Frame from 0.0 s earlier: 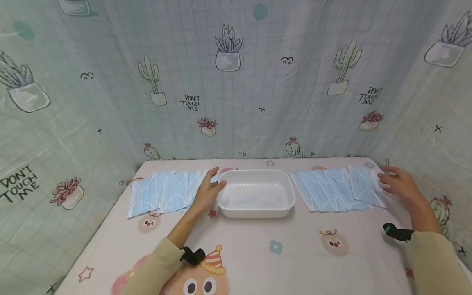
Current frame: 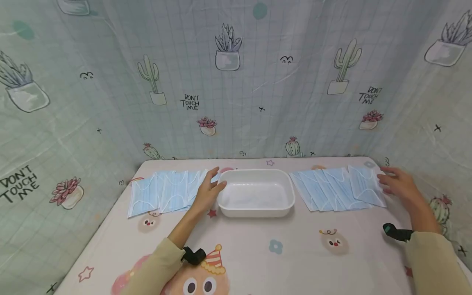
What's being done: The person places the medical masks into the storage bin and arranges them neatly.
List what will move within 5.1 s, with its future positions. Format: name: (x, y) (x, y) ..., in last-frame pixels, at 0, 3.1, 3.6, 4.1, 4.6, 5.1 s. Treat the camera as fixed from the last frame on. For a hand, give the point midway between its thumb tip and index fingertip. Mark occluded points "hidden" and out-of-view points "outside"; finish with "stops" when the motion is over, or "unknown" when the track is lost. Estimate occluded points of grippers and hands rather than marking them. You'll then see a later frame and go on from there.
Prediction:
light blue medical mask: (367, 186) (365, 182) (363, 175) (362, 168) (351, 163) (337, 162)
right hand: (381, 171) (372, 177) unknown

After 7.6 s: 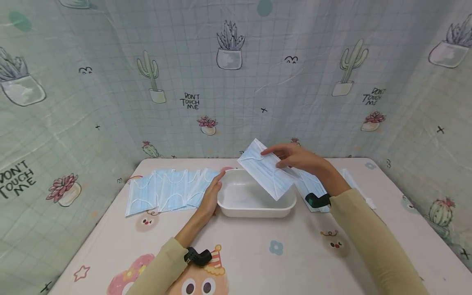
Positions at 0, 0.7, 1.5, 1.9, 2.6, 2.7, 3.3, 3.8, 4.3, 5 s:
light blue medical mask: (267, 169) (260, 174) (256, 184) (255, 189) (254, 194) stops
right hand: (268, 161) (259, 166) (253, 177) (251, 183) (253, 182) (251, 183) (251, 185) (252, 187) (251, 185) (265, 171)

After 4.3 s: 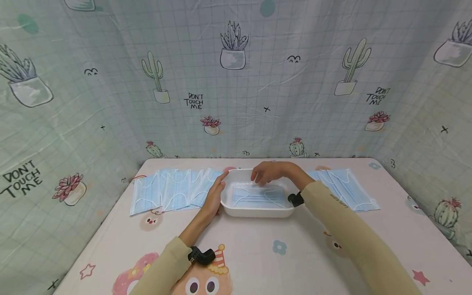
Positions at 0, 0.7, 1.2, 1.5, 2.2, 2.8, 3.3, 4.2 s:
right hand: (254, 184) (268, 170) (306, 165) (326, 163) (355, 169) (364, 183) (364, 188) (366, 189)

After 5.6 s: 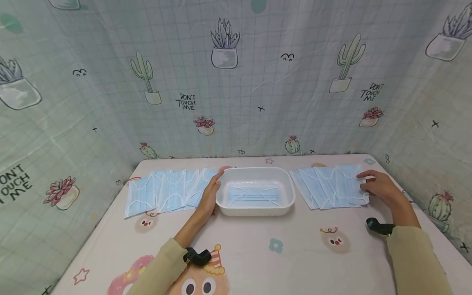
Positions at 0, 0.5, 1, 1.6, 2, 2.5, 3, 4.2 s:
light blue medical mask: (351, 185) (350, 183) (351, 181) (347, 174) (338, 171) (333, 170) (327, 170) (296, 165)
right hand: (361, 183) (358, 181) (357, 179) (352, 170) (342, 168) (337, 166) (330, 166) (298, 161)

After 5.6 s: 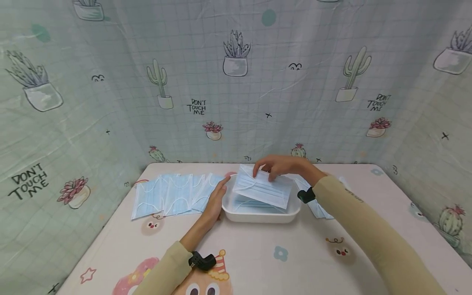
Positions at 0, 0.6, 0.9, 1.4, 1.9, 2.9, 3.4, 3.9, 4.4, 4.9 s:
light blue medical mask: (262, 187) (261, 196) (260, 198) (259, 200) stops
right hand: (261, 180) (257, 190) (258, 191) (256, 190) (255, 190) (251, 191) (253, 188) (259, 179) (275, 174) (293, 174)

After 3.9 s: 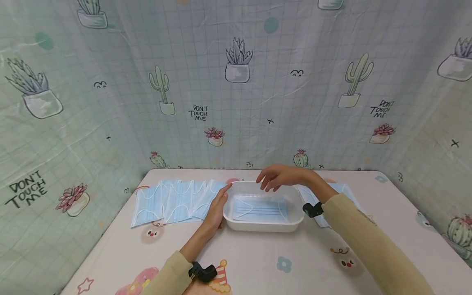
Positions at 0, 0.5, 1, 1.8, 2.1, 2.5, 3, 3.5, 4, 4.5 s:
right hand: (261, 186) (277, 181) (296, 181) (332, 183) (337, 185) (343, 187) (351, 188) (354, 191) (356, 195) (356, 197)

